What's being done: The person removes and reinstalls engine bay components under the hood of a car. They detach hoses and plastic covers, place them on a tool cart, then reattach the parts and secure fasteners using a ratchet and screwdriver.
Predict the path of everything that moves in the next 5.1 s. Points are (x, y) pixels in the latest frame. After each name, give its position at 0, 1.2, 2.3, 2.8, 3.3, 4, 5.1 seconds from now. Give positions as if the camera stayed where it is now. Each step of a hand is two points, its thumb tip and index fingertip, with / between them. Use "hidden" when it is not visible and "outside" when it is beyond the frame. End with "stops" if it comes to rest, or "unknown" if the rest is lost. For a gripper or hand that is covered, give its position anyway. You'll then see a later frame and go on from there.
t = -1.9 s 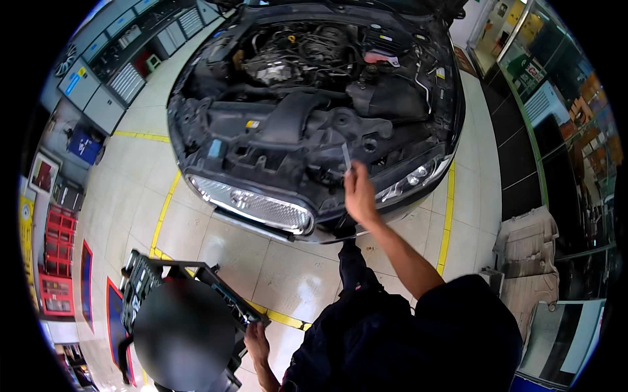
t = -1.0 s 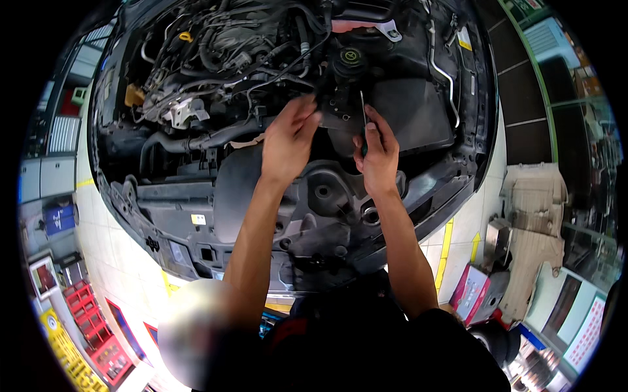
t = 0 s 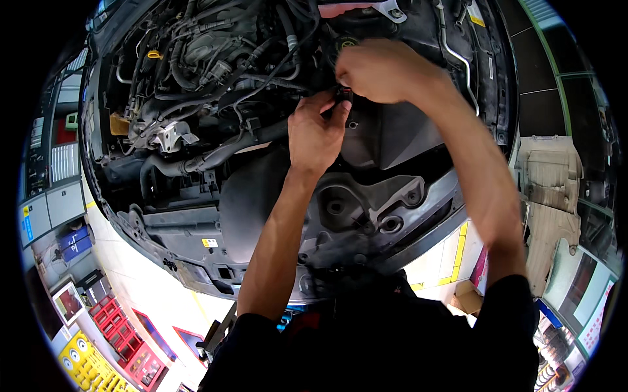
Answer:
green-handled flat screwdriver: hidden (373, 108) (362, 136) (355, 132) (382, 106) (422, 88) (352, 93)
black electrical connector with red tab: (342, 95) (351, 97) (355, 85) (352, 82) (347, 91) (353, 94) (362, 99)
left hand: (347, 103)/(338, 93) (341, 91)/(345, 98) (355, 75)/(347, 90) (355, 71)/(348, 86) (344, 90)/(344, 87) (353, 94)/(347, 97) (380, 138)/(350, 114)
right hand: (350, 76)/(354, 78) (389, 124)/(375, 105) (356, 144)/(363, 120) (349, 141)/(359, 120) (392, 113)/(382, 98) (408, 92)/(405, 83) (351, 104)/(361, 95)

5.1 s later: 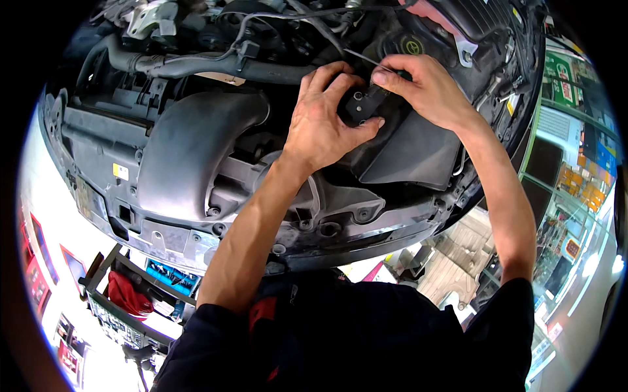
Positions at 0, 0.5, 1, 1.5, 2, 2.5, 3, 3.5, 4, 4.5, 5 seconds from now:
green-handled flat screwdriver: (381, 67) (368, 155) (370, 146) (380, 138) (383, 138) (389, 129) (398, 125) (382, 144) (324, 85) (316, 92) (317, 71)
black electrical connector with red tab: (383, 78) (391, 92) (394, 97) (396, 96) (399, 96) (404, 96) (400, 98) (431, 91) (395, 76) stops
black air filter box cover: (404, 142) (373, 166) (373, 166) (373, 166) (373, 166) (373, 166) (373, 166) (373, 166) (403, 131) (402, 138) (398, 154)
left hand: (374, 126)/(361, 84) (370, 177)/(362, 171) (372, 163)/(361, 145) (385, 159)/(372, 138) (386, 159)/(375, 142) (383, 164)/(382, 133) (404, 162)/(393, 137) (384, 161)/(375, 138) (343, 95)/(321, 86) (355, 97)/(334, 97) (357, 70)/(336, 71)
right hand: (376, 75)/(383, 74) (404, 142)/(397, 126) (400, 99)/(389, 79) (402, 96)/(394, 75) (405, 96)/(397, 75) (413, 96)/(402, 78) (412, 80)/(398, 81) (451, 62)/(431, 64) (462, 137)/(464, 131) (447, 140)/(468, 135) (380, 97)/(376, 59)

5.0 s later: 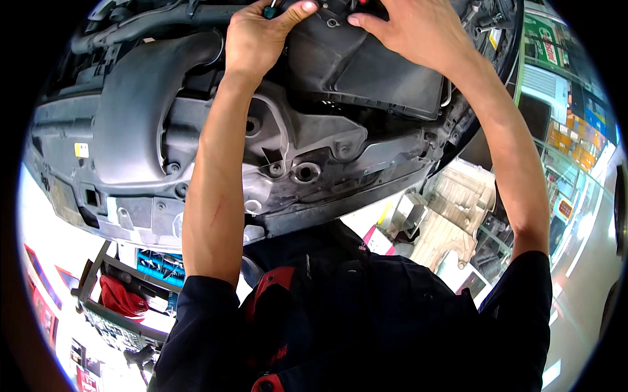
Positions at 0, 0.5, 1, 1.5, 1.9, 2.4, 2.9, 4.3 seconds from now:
green-handled flat screwdriver: (271, 8) (191, 117) (413, 130) (421, 163) (412, 144) (376, 116) (399, 124) (210, 223)
black air filter box cover: (368, 64) (377, 98) (341, 89) (325, 90) (324, 84) (365, 92) (358, 82) (348, 127)
left hand: outside/(294, 8) (235, 84)/(232, 89) (400, 128)/(379, 108) (411, 133)/(395, 121) (396, 120)/(378, 107) (374, 119)/(353, 94) (392, 116)/(368, 93) (178, 216)/(195, 211)
right hand: (342, 17)/outside (301, 46)/(270, 17) (317, 73)/(332, 54) (328, 77)/(340, 60) (308, 67)/(323, 52) (290, 57)/(305, 40) (300, 45)/(308, 35) (223, 237)/(222, 220)

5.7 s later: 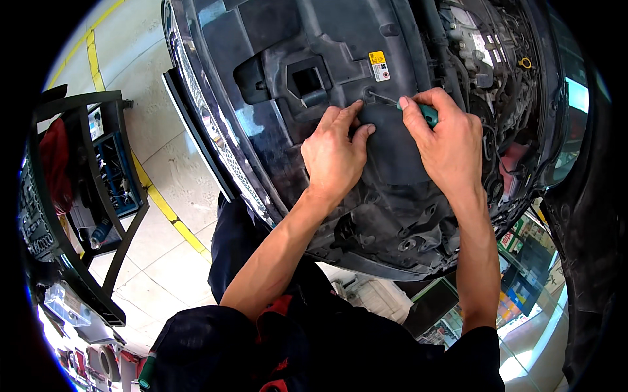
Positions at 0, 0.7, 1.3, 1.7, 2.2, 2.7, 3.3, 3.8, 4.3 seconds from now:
green-handled flat screwdriver: (407, 106) (394, 102) (392, 101) (398, 96) (402, 95) (400, 103) (397, 92) (409, 133) (350, 97)
left hand: (369, 129)/(360, 106) (370, 130)/(361, 108) (367, 126)/(360, 106) (360, 98)/(362, 87) (359, 98)/(358, 89) (361, 101)/(361, 91) (356, 94)/(356, 84) (353, 81)/(362, 76) (368, 59)/(382, 57)
right hand: (403, 101)/(419, 106) (416, 117)/(407, 99) (407, 108)/(400, 90) (411, 107)/(405, 93) (413, 106)/(398, 88) (410, 113)/(412, 108) (405, 107)/(403, 93) (415, 142)/(411, 136) (345, 100)/(355, 97)

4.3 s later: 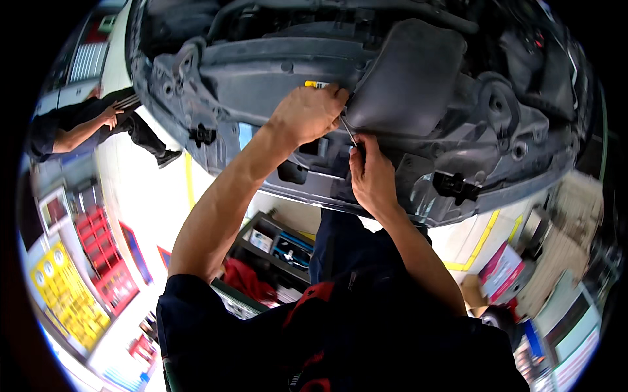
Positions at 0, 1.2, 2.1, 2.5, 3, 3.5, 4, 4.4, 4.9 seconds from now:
green-handled flat screwdriver: (354, 143) (344, 99) (345, 105) (348, 102) (349, 100) (356, 106) (346, 108) (349, 108) (377, 135)
small black plastic push clip: hidden hidden (342, 85) (348, 85) (346, 81) (351, 83) (348, 88) (346, 84) (340, 133)
left hand: (332, 112)/(333, 100) (336, 81)/(342, 71) (338, 87)/(343, 80) (339, 85)/(348, 79) (339, 86)/(346, 80) (340, 91)/(346, 84) (341, 89)/(345, 83) (341, 97)/(344, 90) (331, 134)/(335, 120)
right hand: (354, 149)/(357, 138) (341, 102)/(341, 107) (344, 111)/(342, 117) (348, 108)/(347, 112) (347, 109)/(348, 115) (350, 109)/(351, 115) (347, 115)/(347, 123) (348, 116)/(350, 122) (347, 136)/(346, 120)

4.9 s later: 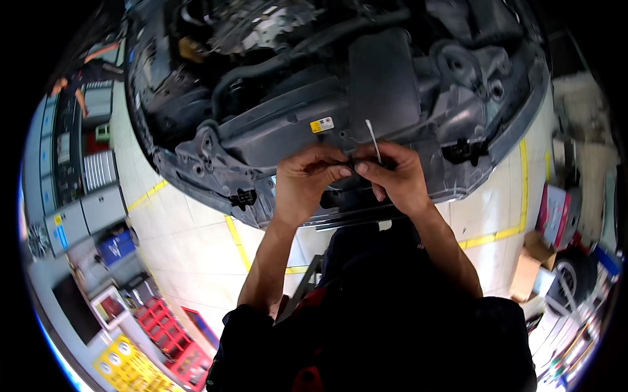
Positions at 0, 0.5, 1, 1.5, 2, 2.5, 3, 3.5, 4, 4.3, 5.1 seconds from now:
green-handled flat screwdriver: (378, 155) (373, 269) (376, 367) (400, 363) (392, 332) hidden hidden hidden hidden hidden hidden
small black plastic push clip: (350, 166) (350, 296) (374, 374) (412, 366) hidden hidden hidden hidden hidden hidden hidden
black branched air intake hose: hidden outside outside outside outside outside (370, 381) outside outside outside outside
metal-topped yellow trolley table: hidden outside outside outside outside outside outside outside outside outside (397, 391)
left hand: (346, 169)/(344, 158) (354, 305)/(339, 302) (385, 376)/(371, 382) (419, 367)/(412, 368) (417, 362)/(415, 365) (467, 365)/(466, 365) (423, 378)/(419, 371) (404, 377)/(404, 371) (407, 391)/(408, 386) outside (448, 391)/(451, 385)
right hand: (357, 165)/(352, 154) (355, 293)/(345, 284) (375, 369)/(366, 371) (410, 365)/(406, 362) (390, 340)/(382, 340) (380, 342)/(359, 347) (351, 357)/(339, 350) (330, 386)/(324, 375) outside outside (461, 376)/(455, 375)

